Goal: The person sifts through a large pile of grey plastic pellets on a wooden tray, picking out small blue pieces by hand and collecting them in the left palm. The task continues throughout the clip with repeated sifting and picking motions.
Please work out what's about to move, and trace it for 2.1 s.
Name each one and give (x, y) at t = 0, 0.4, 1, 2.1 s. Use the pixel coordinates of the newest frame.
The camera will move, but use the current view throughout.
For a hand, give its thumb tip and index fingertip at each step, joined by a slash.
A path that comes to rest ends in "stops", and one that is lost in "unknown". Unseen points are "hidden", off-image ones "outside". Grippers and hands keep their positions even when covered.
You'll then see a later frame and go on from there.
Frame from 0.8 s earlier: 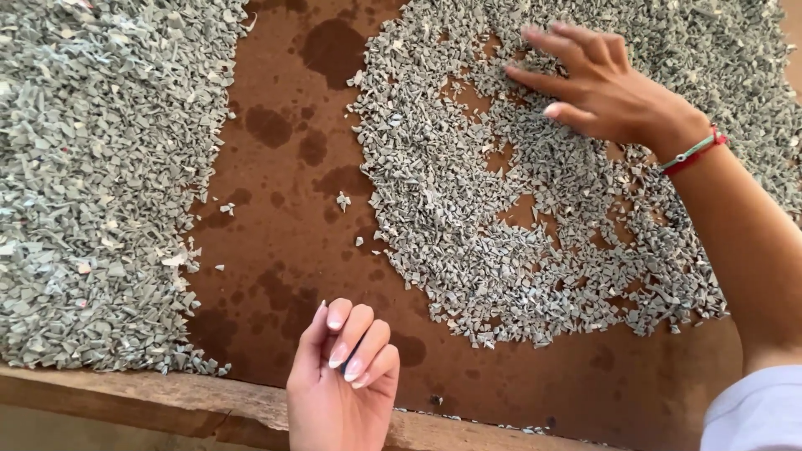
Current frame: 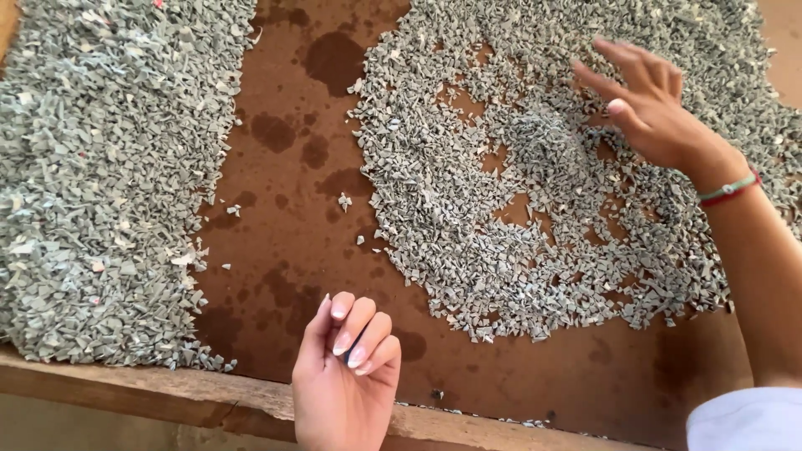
pile of grey plastic pellets: (558, 169) (560, 163) (554, 165) (542, 175)
right hand: (605, 106)/(575, 68) (495, 223)/(506, 143) (479, 251)/(479, 152) (522, 150)/(529, 134)

